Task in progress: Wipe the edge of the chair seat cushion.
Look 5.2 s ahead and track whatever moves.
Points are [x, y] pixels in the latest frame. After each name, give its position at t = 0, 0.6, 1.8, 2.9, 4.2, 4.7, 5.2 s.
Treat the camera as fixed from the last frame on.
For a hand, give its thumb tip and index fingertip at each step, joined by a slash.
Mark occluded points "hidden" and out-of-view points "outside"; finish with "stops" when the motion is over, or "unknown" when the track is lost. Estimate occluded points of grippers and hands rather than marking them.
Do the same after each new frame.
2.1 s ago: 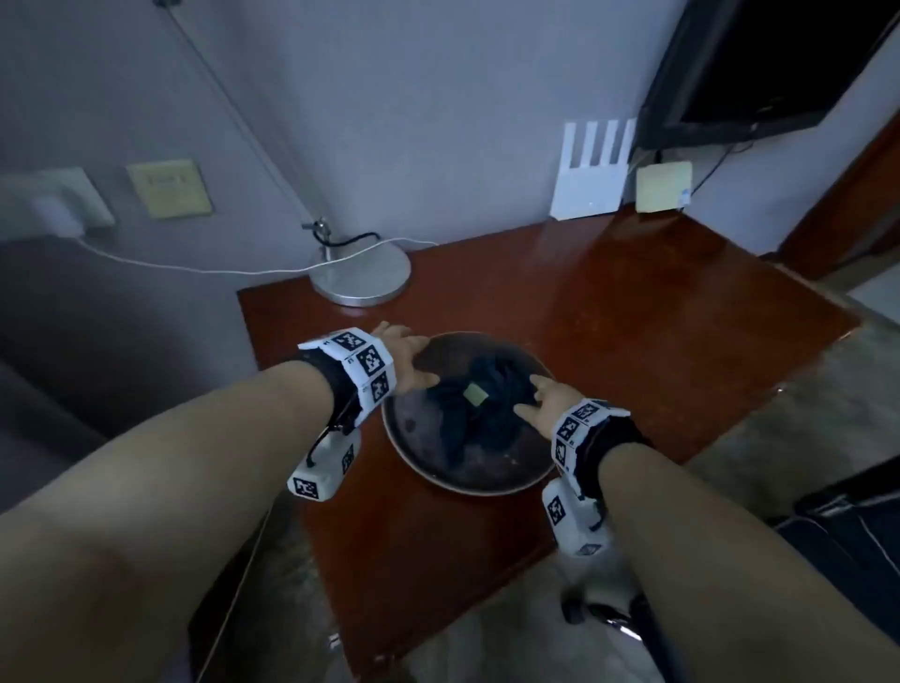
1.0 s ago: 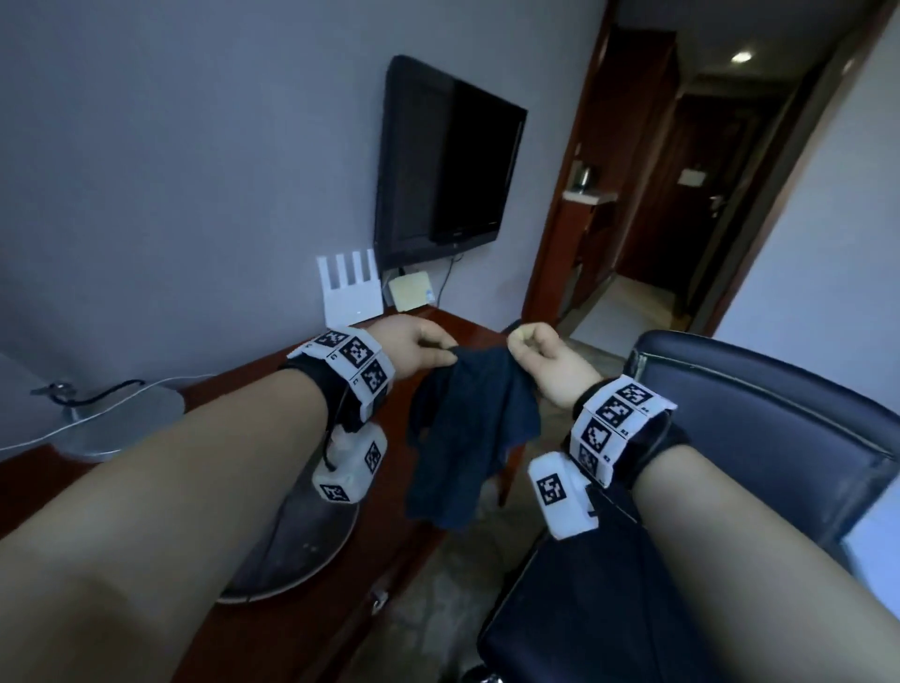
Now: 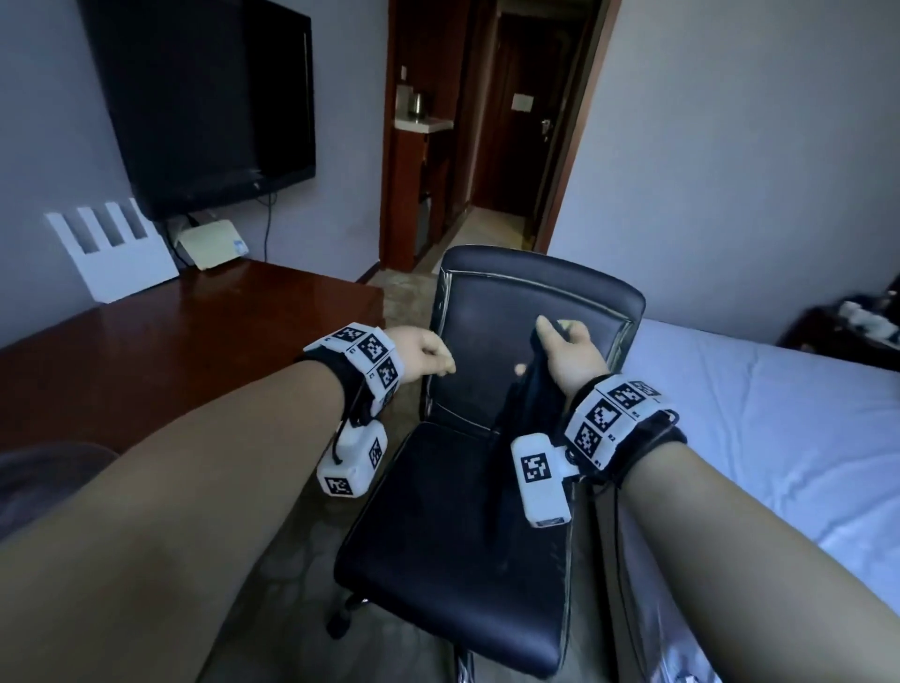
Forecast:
dark blue rag: [532, 411] [570, 466] [587, 647] outside outside outside outside
black leather swivel chair: [471, 507] [471, 507] [446, 520] stops
left hand: [453, 362]/[455, 371] [490, 403]/[493, 375] [515, 671]/[526, 605] [531, 670]/[536, 623] [521, 664]/[530, 627] [506, 674]/[518, 628] [506, 662]/[506, 616]
right hand: [534, 315]/[537, 325] [579, 393]/[563, 377] [593, 609]/[597, 597] outside [540, 667]/[545, 668] [526, 672]/[521, 670] [538, 669]/[537, 665]

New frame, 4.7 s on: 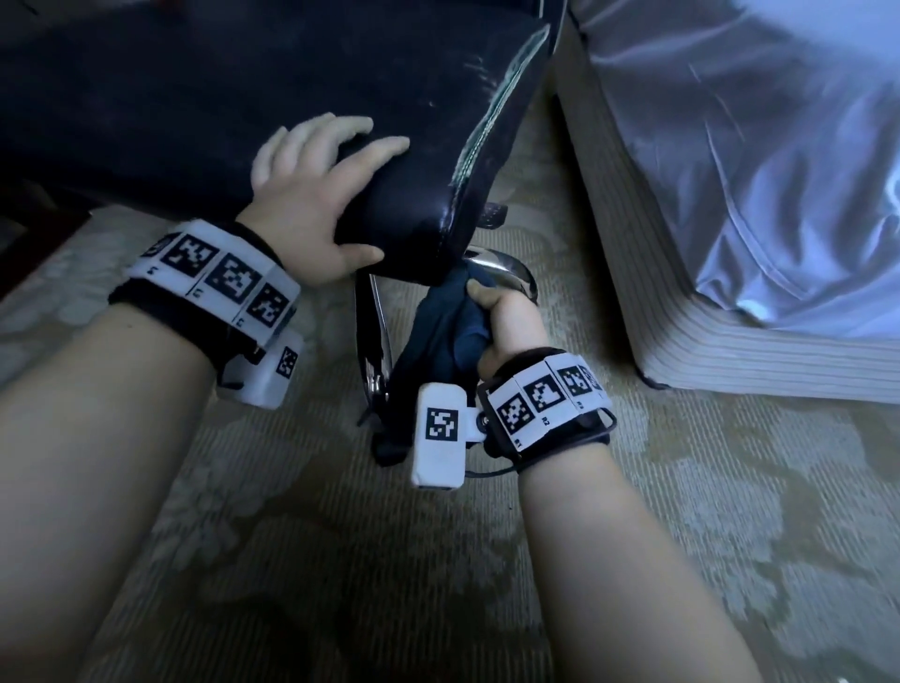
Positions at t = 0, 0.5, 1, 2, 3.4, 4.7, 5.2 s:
dark blue rag: [439, 345] [445, 315] [422, 292] [433, 272] [447, 222] [406, 237] [343, 295]
black leather swivel chair: [281, 92] [261, 83] [228, 75] [224, 73] [239, 59] [233, 54] [238, 60]
left hand: [386, 248]/[400, 139] [358, 177]/[368, 117] [318, 149]/[343, 109] [291, 144]/[325, 107] [336, 221]/[322, 105] [244, 174]/[198, 67] [242, 178]/[198, 76]
right hand: [454, 283]/[450, 294] [457, 208]/[452, 197] [403, 214]/[395, 193] [433, 163]/[429, 156] [423, 149]/[414, 132] [387, 102]/[391, 91] [359, 222]/[355, 211]

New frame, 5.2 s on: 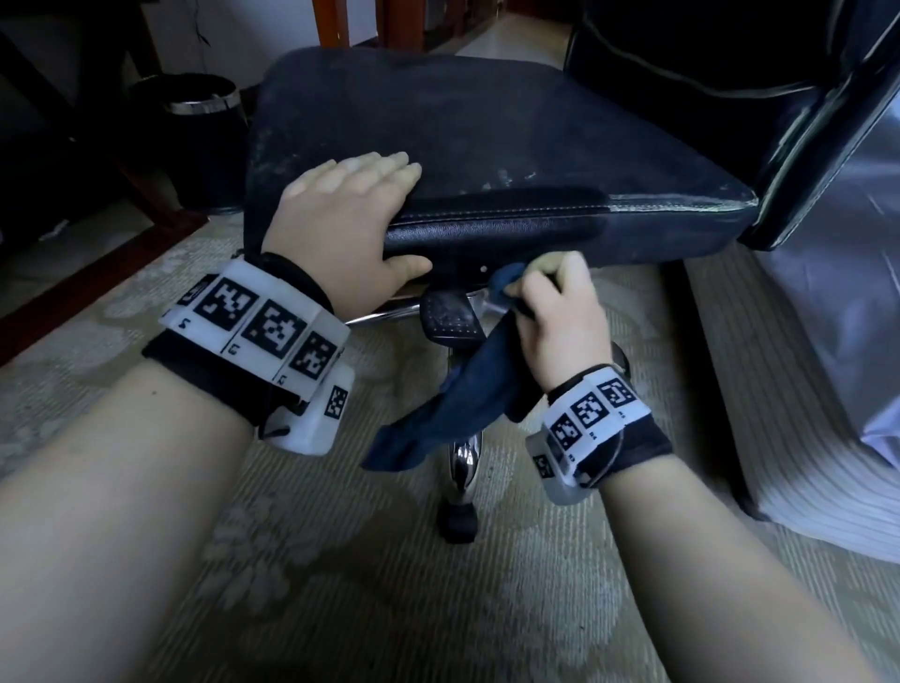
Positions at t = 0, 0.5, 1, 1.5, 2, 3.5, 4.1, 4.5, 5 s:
dark blue rag: [485, 373] [506, 352] [564, 315] [566, 313] [595, 313] [683, 322] [599, 333] [683, 264] [637, 366]
black leather swivel chair: [464, 141] [463, 142] [467, 133] [449, 125] [478, 122] [500, 131] [512, 126] [504, 120] [499, 120]
left hand: [431, 248]/[417, 147] [418, 245]/[408, 145] [442, 237]/[432, 140] [427, 230]/[402, 123] [515, 219]/[506, 138] [514, 232]/[525, 157] [603, 228]/[618, 153] [597, 230]/[611, 154] [591, 230]/[606, 155]
right hand: [519, 304]/[518, 292] [513, 282]/[511, 272] [606, 179]/[602, 166] [572, 168]/[572, 158] [620, 190]/[621, 183] [755, 209]/[760, 190] [625, 238]/[628, 226] [677, 257]/[689, 233] [697, 255]/[709, 241]

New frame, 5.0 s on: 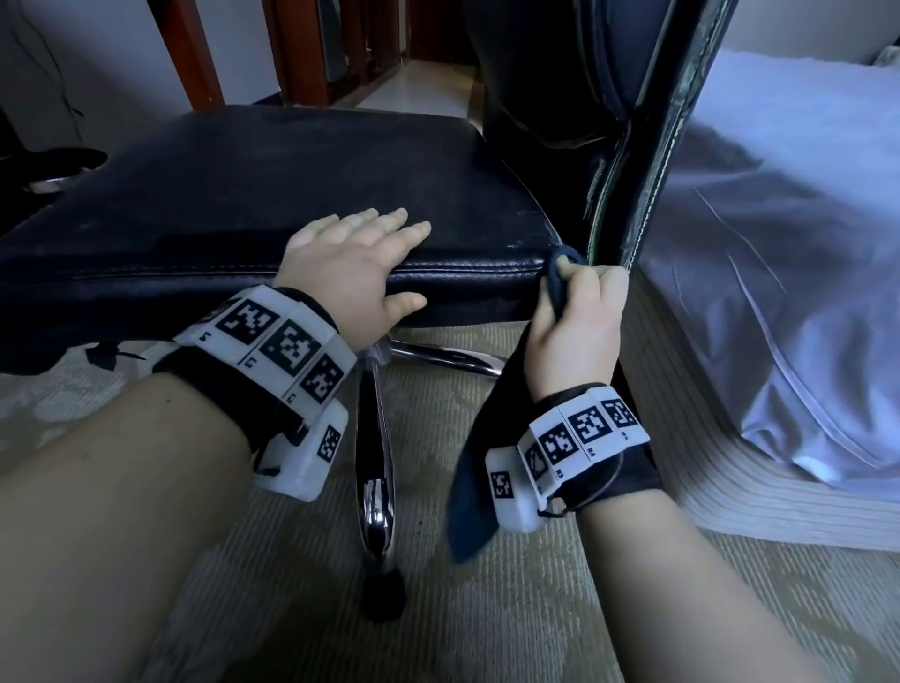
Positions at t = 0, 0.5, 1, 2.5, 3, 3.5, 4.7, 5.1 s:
dark blue rag: [506, 408] [518, 408] [499, 375] hidden [588, 411] [599, 403] [617, 327] [611, 360]
black leather swivel chair: [302, 183] [298, 184] [288, 186] hidden [316, 205] [303, 199] [271, 202] [288, 194]
right hand: [540, 289]/[550, 272] [562, 262]/[567, 250] [525, 271]/[533, 262] unknown

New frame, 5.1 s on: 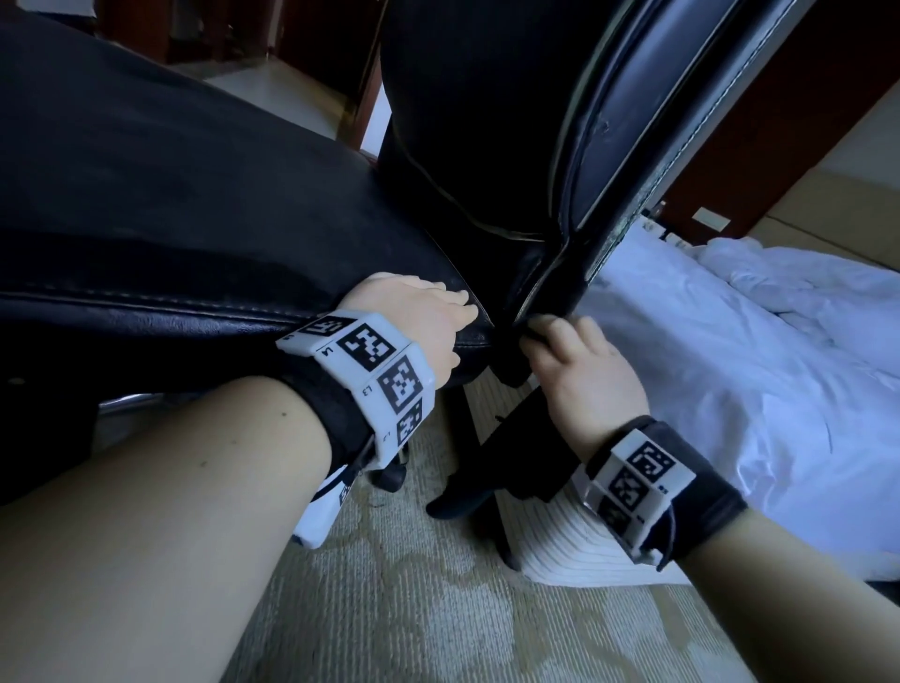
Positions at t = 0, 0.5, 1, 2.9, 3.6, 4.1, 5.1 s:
dark blue rag: [523, 444] [520, 409] [505, 416] [472, 465] [482, 422] [502, 438] [481, 432]
black leather swivel chair: [176, 190] [195, 201] [199, 203] [257, 214] [231, 200] [202, 189] [201, 187]
left hand: [477, 340]/[491, 290] [472, 337]/[492, 290] [469, 337]/[490, 294] [458, 331]/[493, 292] [459, 330]/[491, 292] [468, 339]/[487, 298] [470, 340]/[492, 293]
right hand: [535, 367]/[527, 346] [536, 321]/[540, 324] [537, 316]/[542, 324] [507, 355]/[516, 385] [541, 297]/[547, 343] [544, 300]/[560, 342] [521, 325]/[512, 286]

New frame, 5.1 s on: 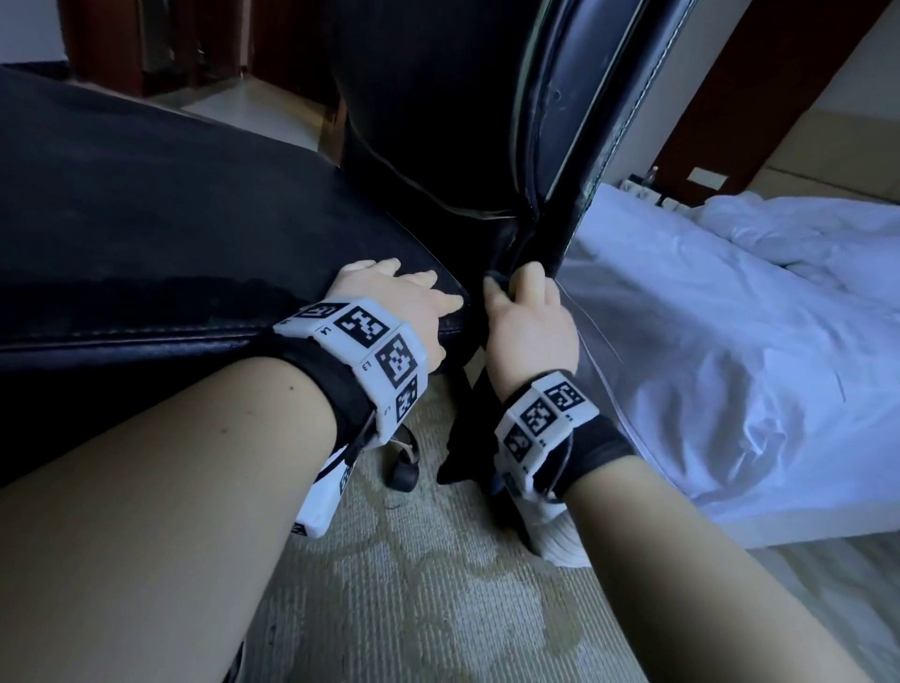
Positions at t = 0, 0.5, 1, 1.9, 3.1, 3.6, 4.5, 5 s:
dark blue rag: [475, 423] [502, 425] [503, 452] [454, 467] [529, 396] [632, 258] [525, 437] [520, 448]
black leather swivel chair: [155, 211] [157, 213] [172, 216] [184, 214] [177, 209] [139, 177] [111, 180] [101, 182]
left hand: [451, 331]/[469, 280] [449, 335]/[466, 283] [450, 340]/[461, 285] [446, 336]/[463, 282] [444, 343]/[461, 283] [478, 329]/[427, 278] [458, 377]/[434, 284] [460, 376]/[435, 283]
right hand: [503, 310]/[490, 271] [514, 292]/[502, 251] [515, 345]/[500, 311] [499, 369]/[507, 341] [539, 294]/[543, 263] [684, 97]/[697, 49] [548, 296]/[541, 285] [544, 305]/[543, 294]

